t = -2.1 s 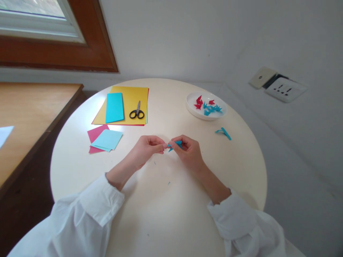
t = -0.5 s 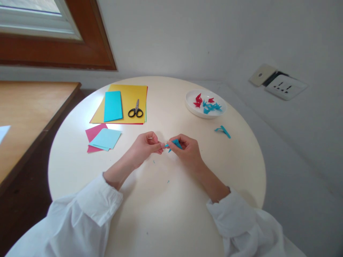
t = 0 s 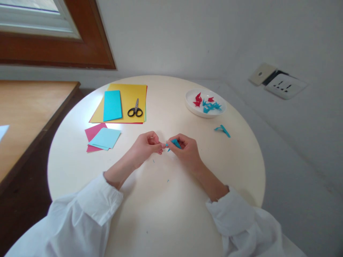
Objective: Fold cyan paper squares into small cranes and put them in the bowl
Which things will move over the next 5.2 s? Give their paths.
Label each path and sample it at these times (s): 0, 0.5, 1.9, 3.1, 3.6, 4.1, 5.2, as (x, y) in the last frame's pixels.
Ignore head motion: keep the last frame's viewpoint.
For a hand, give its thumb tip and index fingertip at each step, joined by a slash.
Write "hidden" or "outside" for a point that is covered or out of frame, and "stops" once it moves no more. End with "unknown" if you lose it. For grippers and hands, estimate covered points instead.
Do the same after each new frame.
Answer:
folded cyan paper crane: (173, 144) (172, 145) (167, 140) (161, 139) stops
left hand: (167, 147)/(156, 145) (171, 146)/(160, 144) (167, 142)/(161, 137) (166, 138)/(166, 139) (164, 138)/(162, 140) stops
right hand: (167, 142)/(169, 146) (167, 144)/(167, 147) (169, 140)/(168, 141) (169, 141)/(169, 141) (167, 142)/(169, 142) (167, 142)/(168, 142) (166, 141)/(171, 137)

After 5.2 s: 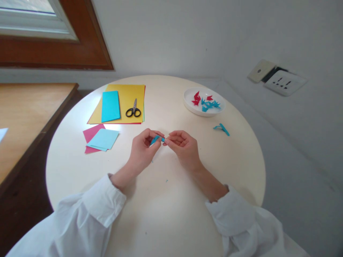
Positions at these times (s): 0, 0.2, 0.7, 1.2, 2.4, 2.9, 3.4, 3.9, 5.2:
folded cyan paper crane: (158, 139) (158, 139) (157, 138) (159, 138) (163, 138) (168, 141) (168, 136) (161, 136) (163, 134)
left hand: (162, 139)/(159, 141) (161, 138)/(159, 140) (159, 138)/(158, 139) (164, 139)/(161, 137) (165, 142)/(166, 134) (171, 145)/(173, 140) (168, 140)/(171, 139) (163, 133)/(155, 145) (157, 132)/(156, 131)
right hand: (164, 141)/(170, 137) (166, 137)/(170, 136) (165, 140)/(170, 134) (166, 139)/(170, 135) (165, 141)/(171, 135) (172, 133)/(174, 133) (165, 140)/(169, 133) (164, 140)/(166, 133) (170, 136)/(166, 130)

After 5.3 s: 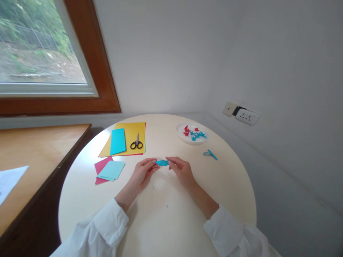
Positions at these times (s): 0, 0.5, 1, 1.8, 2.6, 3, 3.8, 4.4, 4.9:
folded cyan paper crane: (162, 163) (164, 167) (162, 170) (159, 166) (162, 165) stops
left hand: (157, 161)/(157, 160) (161, 164)/(161, 163) (164, 166)/(163, 166) (160, 161)/(159, 163) (162, 163)/(160, 164) (161, 163)/(160, 163) (165, 167)/(162, 159) (164, 166)/(160, 160) (167, 168)/(163, 163)
right hand: (168, 163)/(164, 158) (166, 166)/(167, 152) (163, 169)/(164, 156) (165, 165)/(166, 160) (163, 169)/(165, 162) (164, 170)/(166, 161) (165, 168)/(167, 161) (164, 168)/(166, 162) (166, 165)/(166, 166)

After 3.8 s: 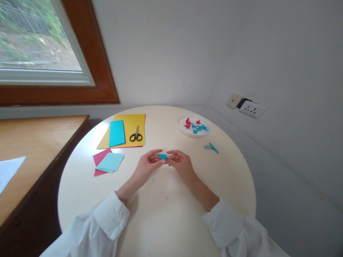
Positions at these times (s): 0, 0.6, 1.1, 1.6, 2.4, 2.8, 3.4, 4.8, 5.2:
folded cyan paper crane: (162, 156) (162, 157) (162, 157) (163, 157) (162, 160) (165, 161) (165, 163) stops
left hand: (165, 159)/(162, 151) (165, 158)/(160, 153) (167, 161)/(163, 156) (165, 160)/(165, 160) (164, 159)/(164, 162) (168, 160)/(166, 169) (165, 160)/(162, 169) stops
right hand: (165, 160)/(167, 154) (164, 161)/(166, 155) (166, 157)/(166, 159) (166, 158)/(166, 160) (163, 160)/(165, 161) (167, 157)/(168, 161) (164, 158)/(169, 167) (166, 155)/(168, 169) (167, 155)/(169, 170)

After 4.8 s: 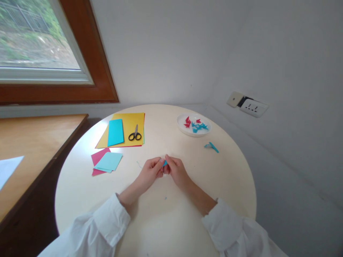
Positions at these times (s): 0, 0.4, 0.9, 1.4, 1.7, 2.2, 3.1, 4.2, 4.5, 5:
folded cyan paper crane: (165, 163) (164, 164) (165, 162) (165, 163) (165, 164) (163, 163) (162, 159) (159, 154) (160, 156) (162, 159)
left hand: (166, 159)/(164, 171) (165, 158)/(162, 171) (163, 157)/(158, 170) (166, 159)/(162, 170) (165, 158)/(160, 170) (164, 157)/(158, 170) (160, 154)/(157, 156) (161, 156)/(158, 153) (161, 156)/(158, 155) (163, 158)/(161, 158)
right hand: (165, 154)/(167, 169) (165, 155)/(168, 170) (169, 152)/(170, 167) (166, 155)/(169, 168) (166, 154)/(168, 167) (163, 156)/(168, 168) (166, 157)/(161, 156) (163, 159)/(165, 153) (164, 158)/(164, 152) (164, 157)/(163, 157)

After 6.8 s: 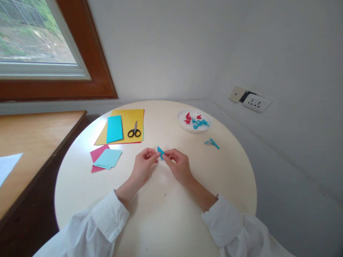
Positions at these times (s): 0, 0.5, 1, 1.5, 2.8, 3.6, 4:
left hand: (162, 152)/(157, 155) (164, 154)/(162, 152) (159, 151)/(153, 144) (159, 152)/(160, 151) (162, 154)/(161, 155) stops

